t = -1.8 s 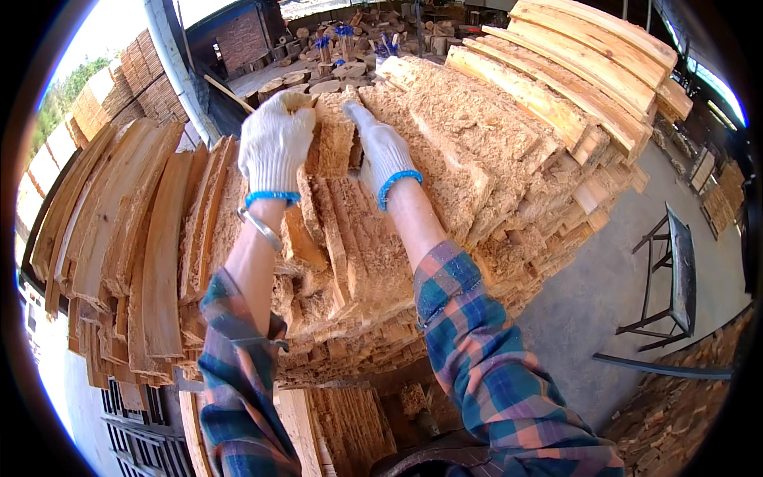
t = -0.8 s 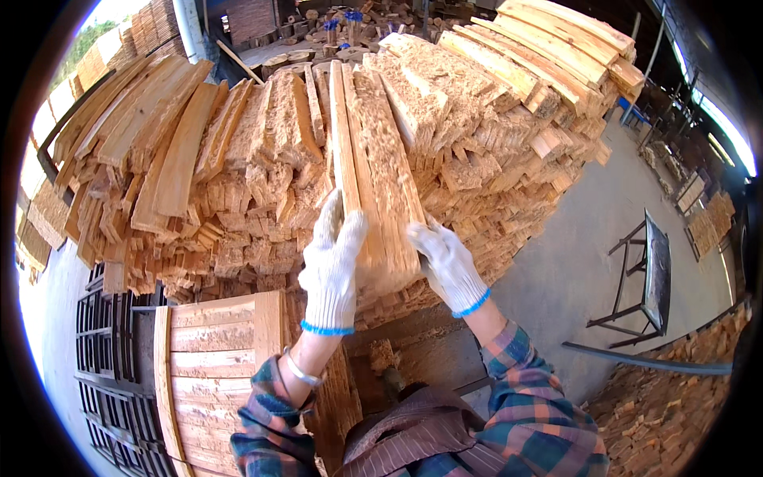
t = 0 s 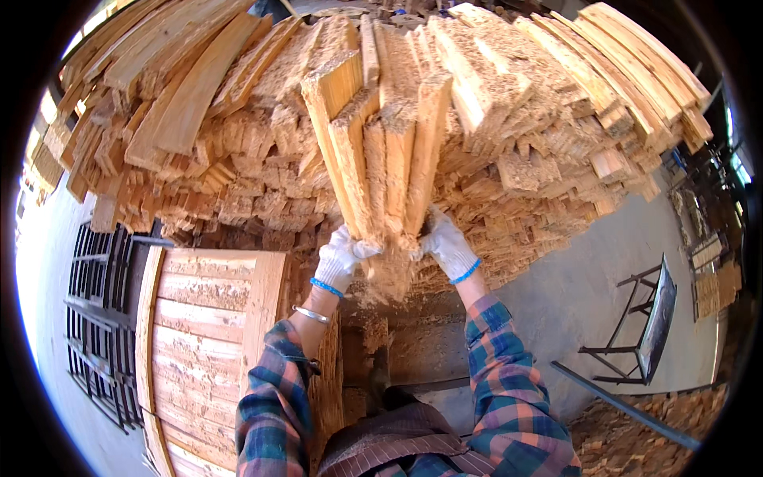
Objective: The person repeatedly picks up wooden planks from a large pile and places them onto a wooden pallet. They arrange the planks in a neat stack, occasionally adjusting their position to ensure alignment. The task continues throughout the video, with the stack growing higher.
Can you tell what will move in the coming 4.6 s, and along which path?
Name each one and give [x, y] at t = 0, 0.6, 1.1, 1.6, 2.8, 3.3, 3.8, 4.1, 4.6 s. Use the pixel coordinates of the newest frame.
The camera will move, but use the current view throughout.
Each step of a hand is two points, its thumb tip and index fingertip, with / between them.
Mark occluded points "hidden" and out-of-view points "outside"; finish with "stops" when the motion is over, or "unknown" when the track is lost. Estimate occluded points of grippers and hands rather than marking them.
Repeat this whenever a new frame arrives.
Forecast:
bundle of sawdusty wooden planks: [381, 173] [225, 159] [192, 183] [186, 456] outside outside outside outside outside
left hand: [369, 226]/[377, 219] [211, 220]/[203, 191] [218, 287]/[186, 258] [182, 466]/[179, 458] outside outside outside outside outside
right hand: [429, 232]/[426, 204] [315, 143]/[300, 133] [249, 229]/[231, 209] [183, 436]/[189, 437] [213, 249]/[224, 231] [152, 354]/[137, 358] [183, 429]/[172, 416] [213, 475]/[215, 462] [208, 465]/[203, 452]

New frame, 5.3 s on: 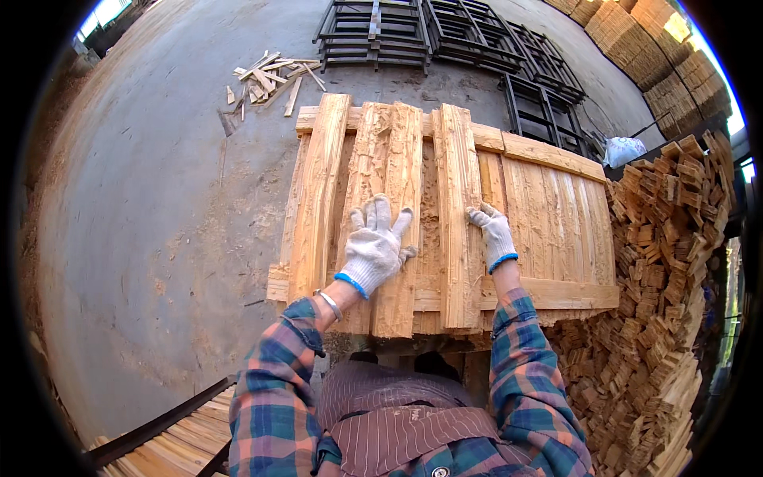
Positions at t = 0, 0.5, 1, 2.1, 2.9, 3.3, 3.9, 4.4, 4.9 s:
bundle of sawdusty wooden planks: [387, 209] [375, 214] [369, 207] [384, 220] [374, 205] hidden hidden hidden hidden
left hand: [409, 251]/[399, 210] [309, 211]/[296, 202] [320, 201]/[311, 198] [309, 172]/[307, 168] [293, 173]/[283, 156] [596, 234]/[594, 213] [671, 399]/[669, 382] [686, 375]/[672, 376] [686, 383]/[671, 385]
right hand: [470, 209]/[469, 203] [450, 209]/[448, 205] [458, 201]/[455, 201] [476, 195]/[476, 177] [438, 211]/[452, 182] [632, 374]/[651, 374] [668, 433]/[660, 454] [682, 416]/[678, 430] [653, 409]/[668, 425]

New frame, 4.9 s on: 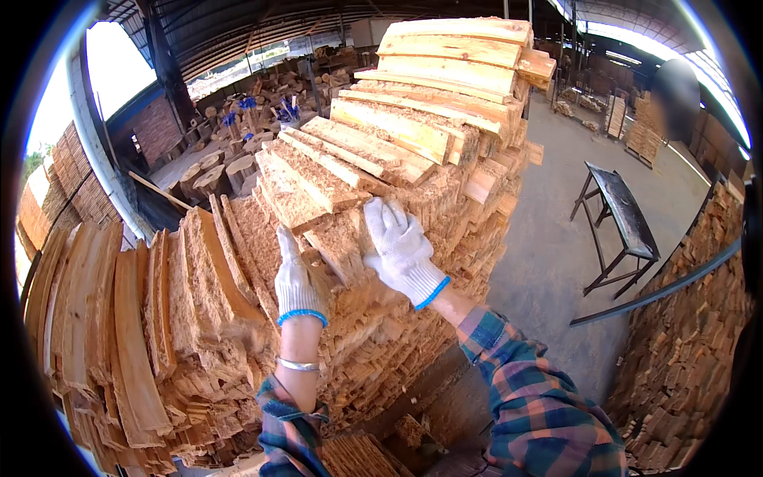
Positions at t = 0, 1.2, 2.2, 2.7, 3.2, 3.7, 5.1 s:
thick bundle of rough wooden planks: [316, 185] [293, 189] [315, 208] [310, 211] [326, 241] [351, 274] [351, 309]
left hand: [285, 232]/[307, 243] [239, 265]/[266, 242] [312, 233]/[289, 234] [299, 255]/[310, 248] [314, 321]/[313, 306] [386, 345]/[311, 318] [377, 403]/[315, 374]
right hand: [363, 262]/[371, 197] [291, 252]/[271, 234] [357, 169]/[370, 159] [344, 219]/[367, 194] [372, 232]/[365, 209] [417, 282]/[390, 289] [426, 332]/[419, 315]

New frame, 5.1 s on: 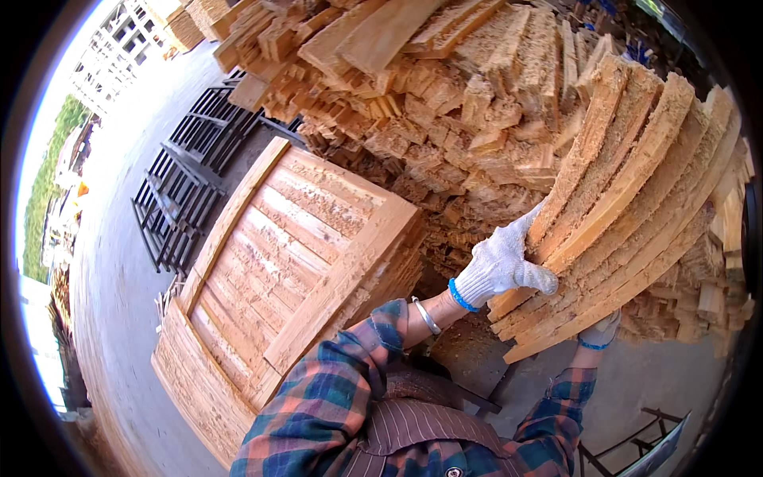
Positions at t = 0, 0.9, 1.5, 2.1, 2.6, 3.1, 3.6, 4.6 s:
thick bundle of rough wooden planks: [620, 221] [195, 232] [154, 234] [161, 335] [181, 333] [190, 322] [201, 314] [178, 321]
left hand: [559, 291]/[543, 209] [251, 272]/[220, 231] [267, 284]/[228, 245] [226, 325]/[207, 314] [224, 331]/[219, 329] [227, 350]/[213, 348] [253, 341]/[224, 329] [227, 350]/[209, 348]
right hand: [583, 302]/[598, 287] [325, 177]/[307, 155] [305, 211]/[298, 183] [268, 262]/[260, 269] [257, 255]/[266, 250] [283, 221]/[287, 217] [307, 202]/[304, 204] [268, 277]/[263, 229]

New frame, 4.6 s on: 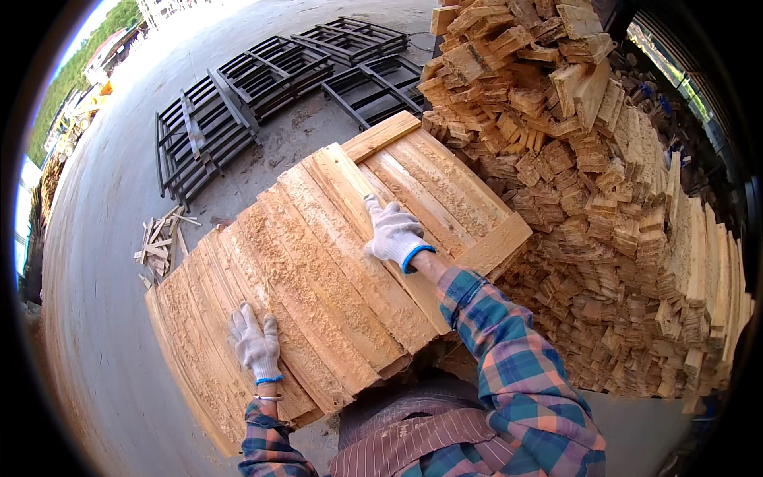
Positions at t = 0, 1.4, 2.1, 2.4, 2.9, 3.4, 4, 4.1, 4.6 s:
thick bundle of rough wooden planks: [328, 274] [375, 245] stops
pair of flat wooden planks: hidden hidden [692, 204] [689, 200] [689, 212] [673, 247] [541, 127] [475, 122] [481, 171]
left hand: [271, 317]/[242, 307] [307, 274]/[287, 255] [386, 231]/[375, 208] [585, 226]/[583, 193] [654, 224]/[652, 203] [631, 273]/[633, 233] [408, 248]/[383, 200] [371, 238]/[344, 205] [365, 253]/[346, 233]
right hand: [371, 248]/[380, 195] [493, 210]/[493, 209] [623, 206]/[659, 192] [661, 203]/[676, 204] [688, 225]/[681, 227] [640, 265]/[617, 251] [492, 209]/[496, 173] [450, 213]/[464, 184] [483, 179]/[486, 170]

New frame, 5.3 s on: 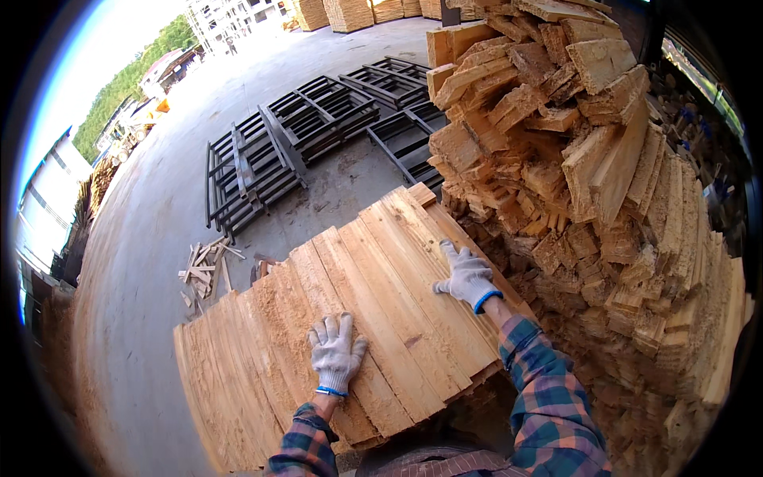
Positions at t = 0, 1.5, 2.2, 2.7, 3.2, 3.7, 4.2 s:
pair of flat wooden planks: [447, 268] [463, 262] [485, 277] stops
wide orange-toned wooden plank: hidden hidden [614, 91] [614, 91] [618, 90] [599, 140] [530, 275]
narrow wooden plank: [647, 169] [647, 169] [647, 169] [647, 169] [660, 165] [646, 181] [670, 208]
left hand: [364, 340]/[346, 317] [366, 334]/[353, 312] [547, 179]/[516, 150] [613, 129]/[607, 68] [604, 119]/[604, 92] [585, 140]/[553, 121] [415, 410]/[405, 358]
right hand: [438, 283]/[452, 244] [475, 274]/[487, 245] [608, 221]/[587, 215] [625, 197]/[649, 175] [603, 211]/[636, 187] [600, 227]/[605, 220] [542, 296]/[512, 278]

